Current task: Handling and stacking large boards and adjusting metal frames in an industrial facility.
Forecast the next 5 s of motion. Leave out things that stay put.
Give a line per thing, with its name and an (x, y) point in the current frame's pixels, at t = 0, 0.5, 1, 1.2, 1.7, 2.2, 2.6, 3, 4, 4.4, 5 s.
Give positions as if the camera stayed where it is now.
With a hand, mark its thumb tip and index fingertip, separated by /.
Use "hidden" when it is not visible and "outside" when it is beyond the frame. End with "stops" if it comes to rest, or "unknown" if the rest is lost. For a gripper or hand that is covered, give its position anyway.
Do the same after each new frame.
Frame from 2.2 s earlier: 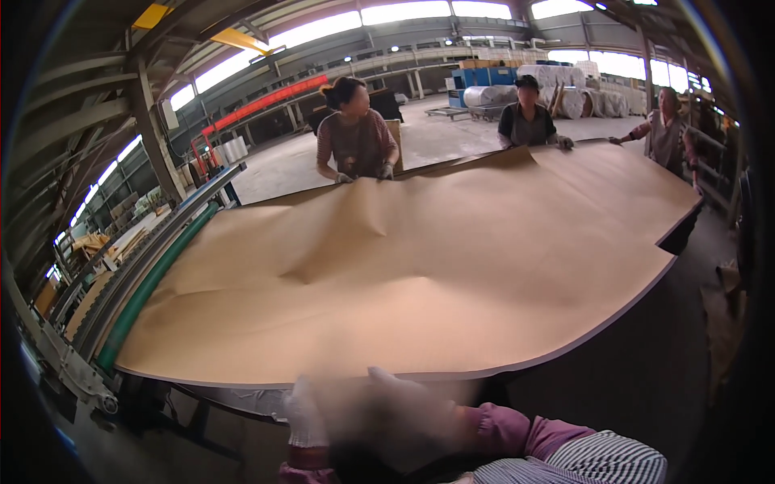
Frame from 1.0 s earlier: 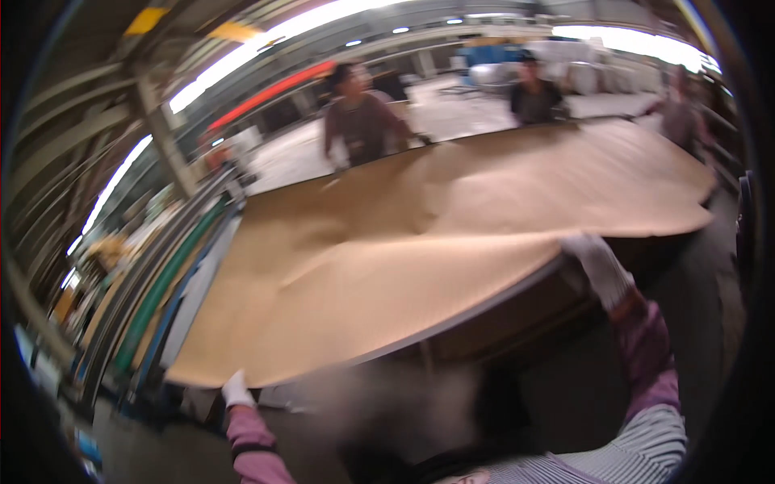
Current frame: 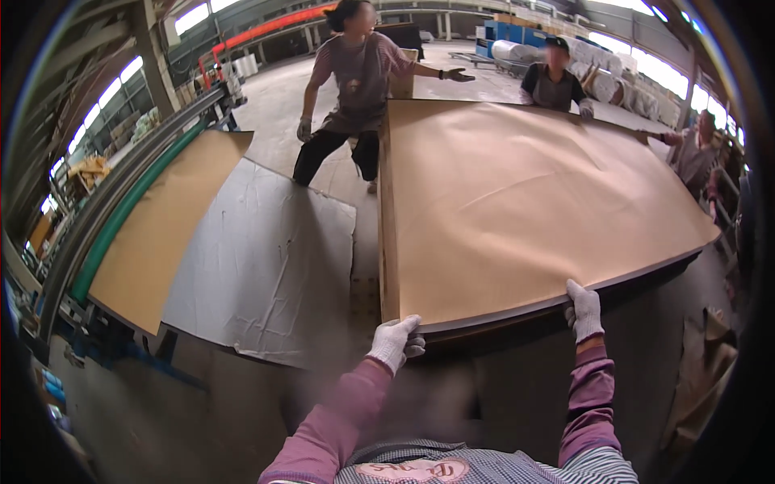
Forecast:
large tan flexible sheet: (545, 206) (477, 203) (540, 189) (540, 189) (540, 189) (540, 189) (540, 189) (540, 189) (540, 189) (540, 189) hidden
large tan flexible sheet: (163, 224) (163, 224) (182, 282) (187, 275) (199, 206) (305, 207) (487, 250) (458, 223) (454, 215) (311, 212) (109, 303)
left hand: (417, 316)/(417, 321) (411, 318)/(411, 327) (220, 369)/(216, 378) (245, 364)/(250, 365) (187, 254)/(206, 266) (364, 319)/(376, 330) (346, 358)/(371, 365) unknown
right hand: (570, 281)/(571, 295) (432, 287)/(441, 289) (460, 285)/(462, 290) (457, 284)/(459, 288) (433, 286)/(441, 289) (402, 347)/(398, 297) (493, 345)/(494, 318) (576, 310)/(568, 290) (506, 313)/(492, 327) (402, 344)/(398, 335) (382, 313)/(369, 328)

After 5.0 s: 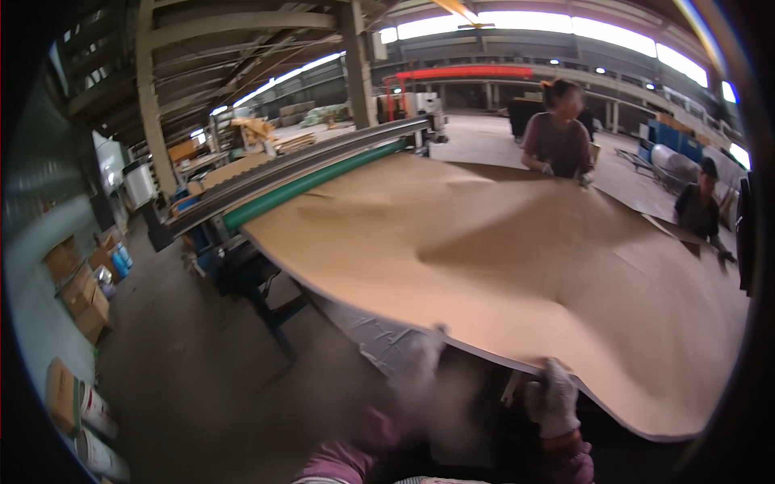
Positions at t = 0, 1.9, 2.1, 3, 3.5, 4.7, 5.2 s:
large tan flexible sheet: (509, 260) (670, 304) (654, 298) hidden hidden hidden hidden
large tan flexible sheet: hidden (436, 224) (436, 224) (372, 267) (442, 220) (603, 274) (603, 298)
left hand: (438, 338)/(436, 336) (554, 384)/(549, 392) (560, 384)/(551, 394) (347, 360)/(345, 360) (438, 361)/(444, 374) (433, 346)/(440, 354) (448, 368)/(456, 368)
right hand: (548, 361)/(533, 369) (672, 396)/(668, 407) (666, 408)/(671, 407) (596, 360)/(597, 352) (566, 363)/(572, 351) (637, 401)/(625, 383) (553, 403)/(539, 404)

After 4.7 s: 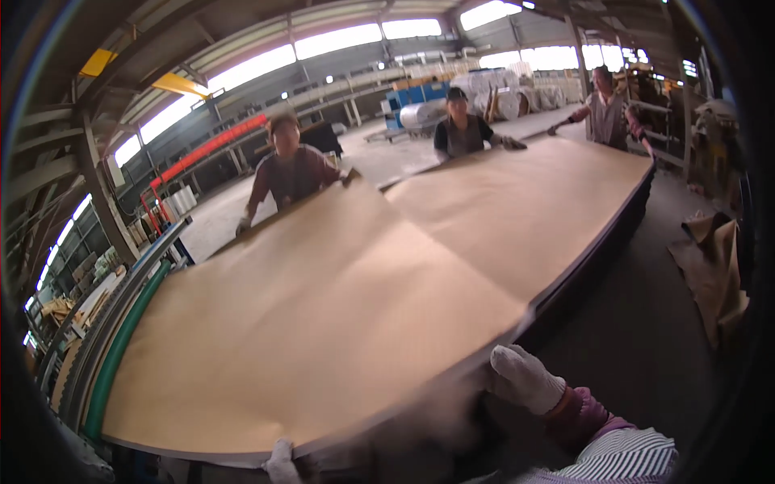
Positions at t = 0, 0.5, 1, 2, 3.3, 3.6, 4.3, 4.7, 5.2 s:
large tan flexible sheet: (309, 321) (358, 316) (335, 309) (330, 310) (440, 277) (444, 272) (447, 237) (311, 302) (505, 227)
large tan flexible sheet: hidden hidden hidden hidden (175, 343) (175, 343) (175, 343) (175, 343) (196, 405)
left hand: (282, 439)/(294, 440) (316, 441)/(324, 435) (320, 440)/(325, 437) (270, 432)/(283, 430) (241, 425)/(248, 421) (367, 406)/(374, 409) (416, 397)/(416, 395) (385, 396)/(388, 400) outside
right hand: (493, 353)/(465, 347) (422, 404)/(412, 412) (439, 402)/(431, 405) (381, 402)/(369, 409) (602, 206)/(599, 210) (551, 274)/(547, 276) (573, 255)/(582, 256) (416, 358)/(410, 335) (439, 346)/(427, 329)

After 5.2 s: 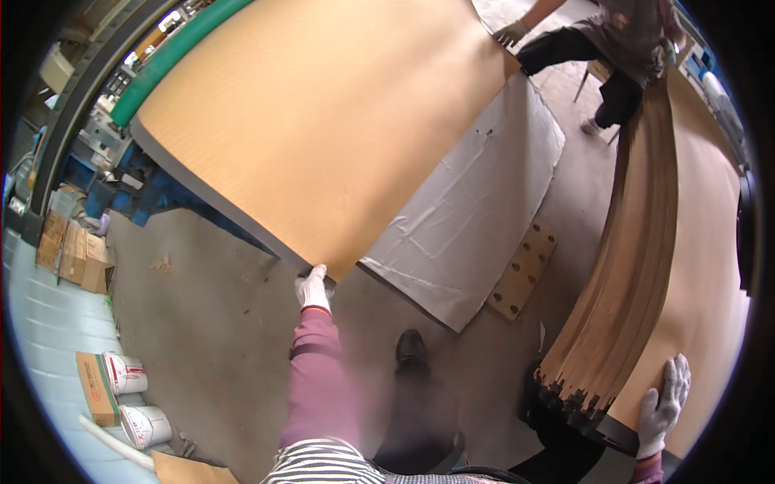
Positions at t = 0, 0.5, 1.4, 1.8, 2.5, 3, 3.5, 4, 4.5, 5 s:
left hand: (318, 268)/(306, 272) (378, 329)/(397, 344) outside/(523, 452) outside/(572, 473) (539, 394)/(540, 377) (583, 465)/(582, 455) (564, 441)/(561, 430) (259, 197)/(263, 187) (252, 162)/(250, 161) (308, 200)/(315, 197)

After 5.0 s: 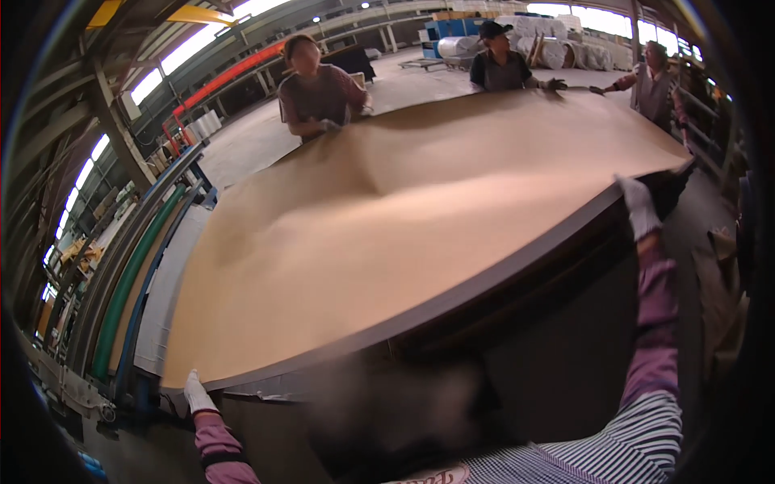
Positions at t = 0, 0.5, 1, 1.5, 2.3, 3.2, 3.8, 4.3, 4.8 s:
large tan flexible sheet: (406, 224) (464, 221) (475, 204) (513, 190) stops
large tan flexible sheet: (136, 296) (136, 296) (136, 296) (136, 296) (217, 314) (225, 297) (214, 283) (226, 275) (241, 267)
left hand: (203, 368)/(209, 370) (364, 359)/(368, 358) (398, 330)/(405, 336) (293, 378)/(290, 389) (221, 395)/(231, 395) (339, 378)/(352, 375) (240, 347)/(259, 343) (348, 330)/(362, 328) (262, 360)/(254, 354)
right hand: (617, 183)/(616, 192) (579, 220)/(575, 223) (597, 218)/(601, 221) (415, 306)/(405, 286) (414, 299)/(405, 277) (406, 353)/(402, 349) unknown

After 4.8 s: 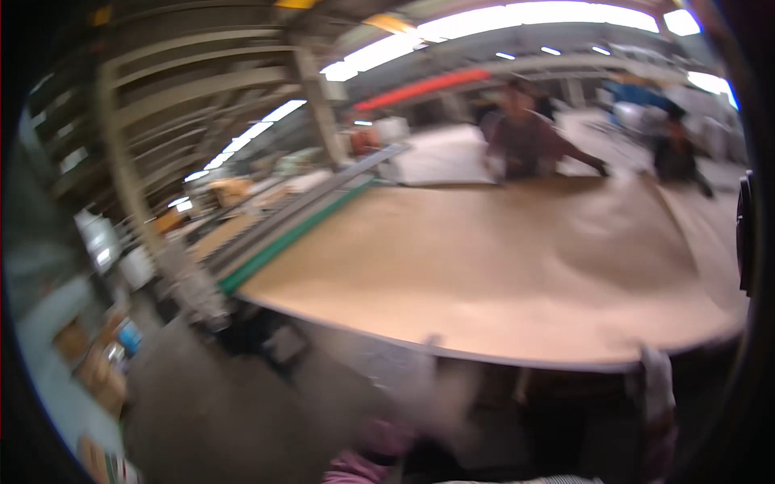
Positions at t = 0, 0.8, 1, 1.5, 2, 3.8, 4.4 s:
large tan flexible sheet: (490, 266) (505, 283) (488, 285) (501, 264) (602, 259) hidden (660, 281)
large tan flexible sheet: hidden hidden hidden hidden (322, 248) (342, 299) (408, 190)
left hand: (435, 351)/(427, 343) (478, 344)/(484, 355) (380, 325)/(376, 338) (335, 323)/(330, 328) (364, 319)/(371, 322) (352, 376)/(353, 376) (343, 209)/(364, 201)
right hand: (631, 375)/(641, 349) (554, 361)/(545, 362) (583, 354)/(568, 364) (639, 319)/(627, 331) (729, 286)/(727, 285) unknown

